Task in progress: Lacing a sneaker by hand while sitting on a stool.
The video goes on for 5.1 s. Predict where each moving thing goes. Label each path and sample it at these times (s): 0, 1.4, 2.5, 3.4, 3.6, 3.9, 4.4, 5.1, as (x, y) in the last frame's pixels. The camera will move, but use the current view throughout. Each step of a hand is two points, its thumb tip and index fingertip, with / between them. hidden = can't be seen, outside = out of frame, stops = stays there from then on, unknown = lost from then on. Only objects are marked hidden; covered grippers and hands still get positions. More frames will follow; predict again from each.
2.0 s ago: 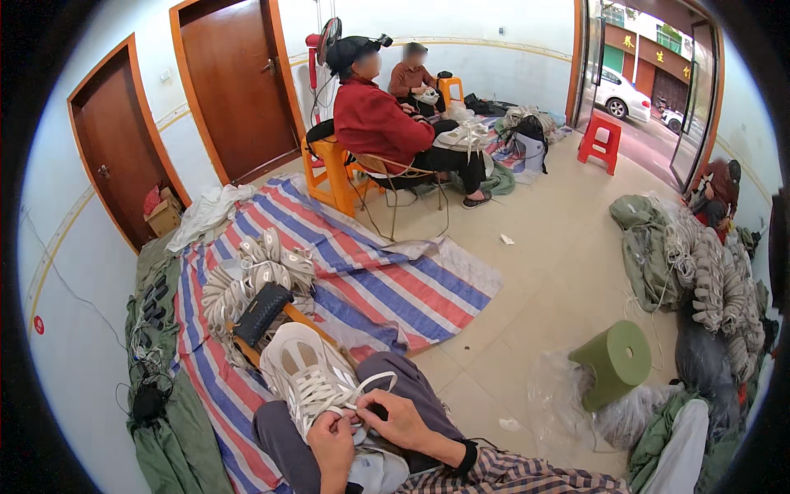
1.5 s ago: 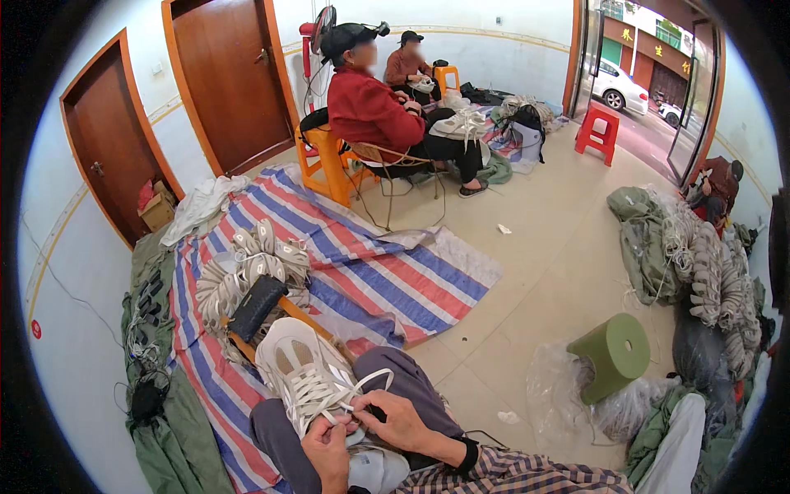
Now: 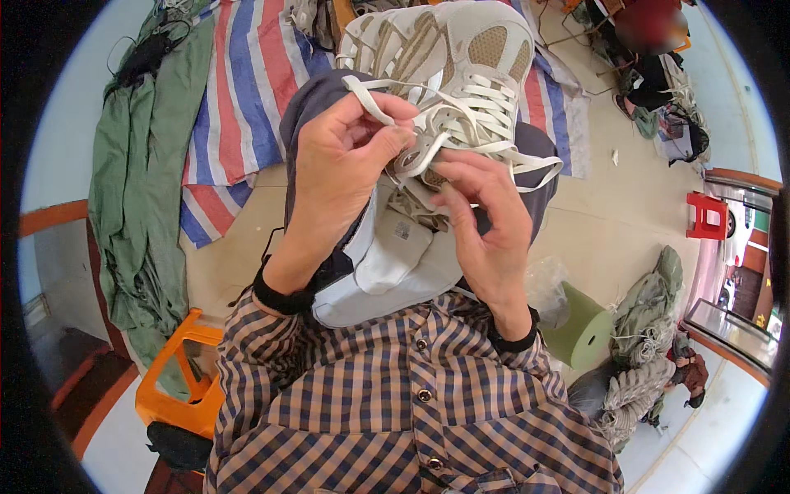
white and beige sneaker upper: (475, 105) (456, 92) (473, 99) (481, 107) (485, 107) (478, 107) (467, 100) (472, 104)
flat white shoelace: (451, 121) (455, 120) (458, 134) (487, 154) (496, 151) (473, 141) (455, 125) (463, 149)
left hand: (403, 129)/(407, 113) (379, 153)/(374, 114) (401, 145)/(378, 97) (411, 147)/(418, 122) (436, 151)/(445, 125) (456, 198)/(466, 175) (473, 182)/(469, 166) (454, 226)/(451, 238)
right hand: (448, 193)/(444, 167) (416, 164)/(432, 120) (426, 243)/(421, 219) (550, 338)/(542, 327) (536, 379)/(534, 372) (535, 235)/(529, 219) (495, 162)/(498, 139) (507, 230)/(509, 218)

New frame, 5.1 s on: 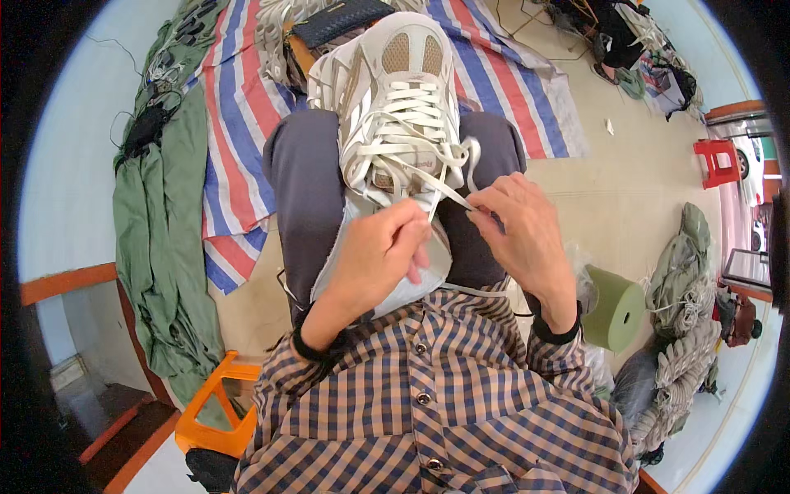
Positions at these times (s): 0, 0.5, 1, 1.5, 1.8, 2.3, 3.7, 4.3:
flat white shoelace: (413, 151) (415, 152) (414, 146) (409, 144) (409, 157) (409, 162) (398, 124) (393, 133)
left hand: (421, 222)/(424, 234) (288, 305)/(319, 313) (296, 285)/(300, 292) (383, 184)/(355, 102) (389, 197)/(367, 120) (379, 188)/(369, 132) (371, 151)/(365, 102) (371, 158)/(357, 107)
right hand: (478, 215)/(475, 203) (479, 156)/(484, 152) (462, 176)/(466, 160) (433, 172)/(469, 119) (427, 172)/(459, 120) (418, 177)/(453, 128) (419, 137)/(445, 98) (415, 145)/(443, 101)

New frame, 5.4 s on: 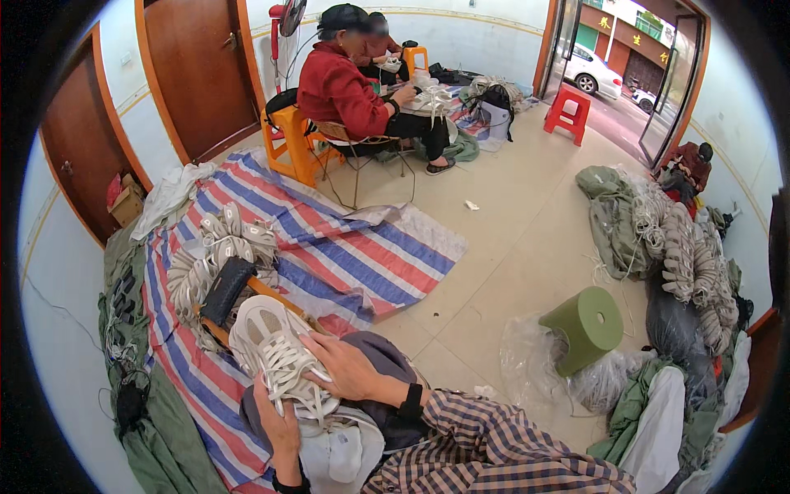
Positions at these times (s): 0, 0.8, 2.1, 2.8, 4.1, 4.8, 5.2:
white and beige sneaker upper: (281, 358) (278, 361) (295, 347) (304, 368) (311, 358) (294, 360) (294, 360)
white and beige sneaker upper: (339, 451) (339, 451) (339, 451) (339, 451) (343, 453) (330, 460) (261, 429)
flat white shoelace: (290, 372) (286, 374) (305, 361) (308, 391) (310, 358) (292, 371) (292, 371)
left hand: (285, 397)/(261, 375) (284, 405)/(261, 381) (289, 406)/(266, 379) (282, 398)/(275, 380) (330, 479)/(313, 465) (297, 469)/(294, 457) (206, 414)/(206, 406)
right hand: (308, 374)/(306, 335) (307, 375)/(305, 337) (331, 350)/(321, 324) (324, 349)/(314, 344) (319, 310)/(321, 312) (387, 453)/(368, 453) (338, 404)/(339, 394)

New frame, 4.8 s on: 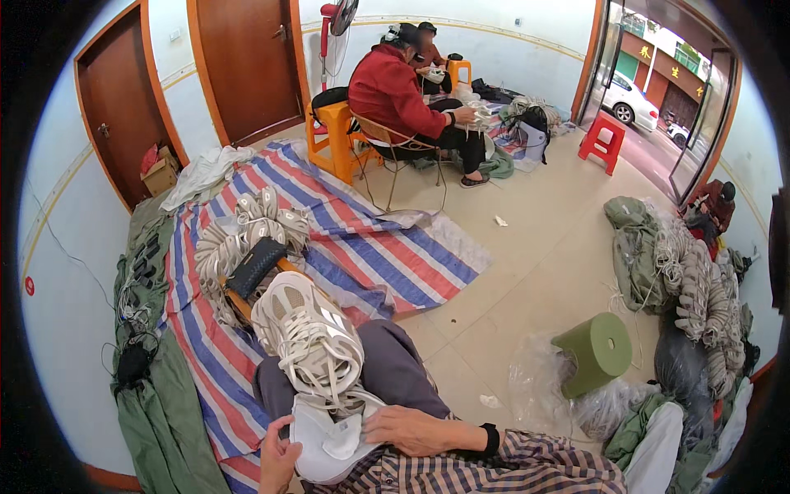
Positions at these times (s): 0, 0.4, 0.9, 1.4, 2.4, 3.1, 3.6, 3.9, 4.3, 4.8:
white and beige sneaker upper: (333, 438) (275, 394) (305, 332) (292, 319) (301, 324) (308, 326) (309, 326) (305, 324) (305, 327) (307, 336)
flat white shoelace: hidden (378, 438) (299, 314) (287, 317) (303, 316) (303, 315) (305, 315) (304, 314) (302, 314) (310, 330)
left hand: (298, 444)/(297, 433) (220, 375)/(221, 367) (287, 378)/(269, 352) (288, 371)/(275, 350) (294, 376)/(274, 348) (293, 365)/(274, 336) (294, 365)/(274, 337) (298, 362)/(274, 333) (291, 368)/(272, 334) (290, 385)/(274, 352)
right hand: (389, 442)/(371, 439) (353, 382)/(356, 373) (346, 309)/(344, 308) (320, 358)/(319, 307) (315, 390)/(296, 370) (330, 352)/(334, 313) (336, 343)/(336, 312) (343, 341)/(341, 313) (352, 337)/(339, 310) (362, 353)/(345, 326)

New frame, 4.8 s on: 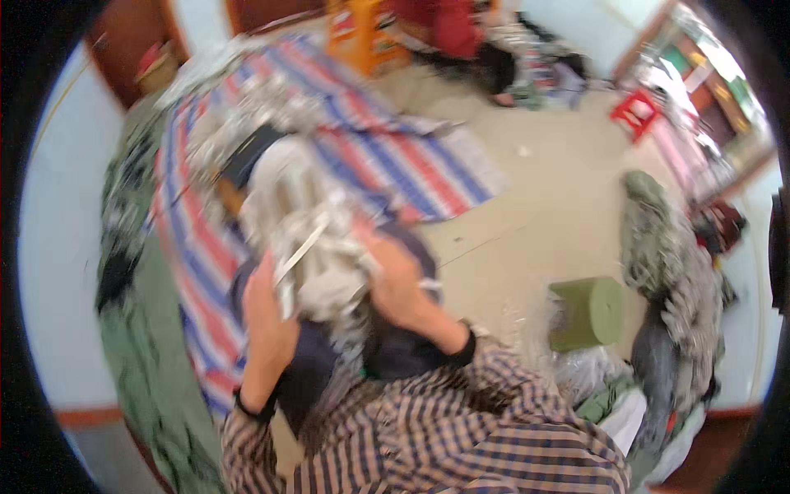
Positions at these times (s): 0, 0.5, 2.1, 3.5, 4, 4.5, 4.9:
flat white shoelace: (315, 230) (305, 234) (350, 193) (296, 223) (316, 221) stops
left hand: (282, 296)/(267, 255) (273, 282)/(265, 248) (297, 403)/(305, 412) (287, 392)/(290, 400) (246, 324)/(247, 320) (279, 227)/(281, 216) (286, 228)/(286, 212)
right hand: (373, 264)/(359, 228) (366, 270)/(354, 231) (495, 330)/(492, 330) (471, 355)/(473, 356) (399, 219)/(395, 201) (349, 202)/(348, 182) (350, 210)/(347, 186)

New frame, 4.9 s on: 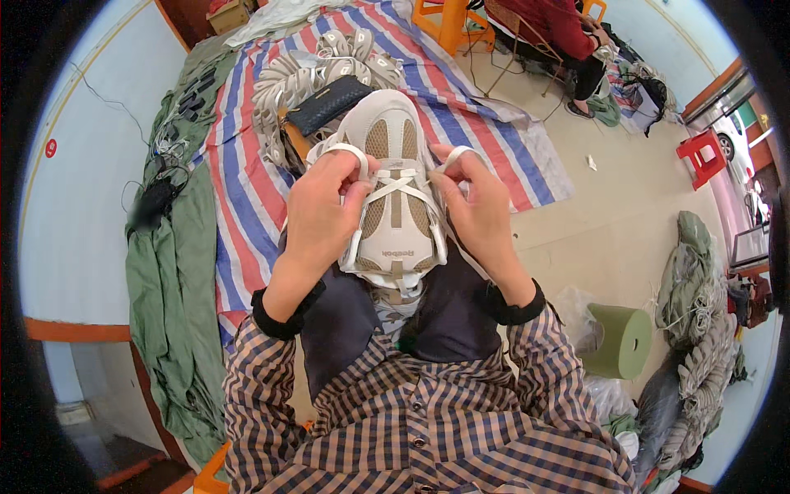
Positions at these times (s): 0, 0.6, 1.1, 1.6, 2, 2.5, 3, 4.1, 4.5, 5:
white and beige sneaker upper: (394, 191) (394, 195) (376, 199) (371, 195) (371, 189) (367, 191) stops
flat white shoelace: (395, 183) (395, 184) (378, 191) (366, 186) (364, 182) (360, 185) stops
left hand: (363, 184)/(368, 167) (362, 190)/(352, 191) (337, 196)/(335, 199) (319, 195)/(309, 202) (320, 189)/(313, 202) (316, 193)/(306, 205) (306, 196)/(300, 205) stops
right hand: (436, 180)/(437, 155) (434, 186)/(436, 168) (407, 187)/(410, 181) (387, 190)/(388, 185) (383, 189)/(383, 185) (382, 187)/(381, 183) (381, 187)/(379, 183) (380, 186)/(380, 182) (384, 184)/(384, 179) (385, 187)/(396, 176)

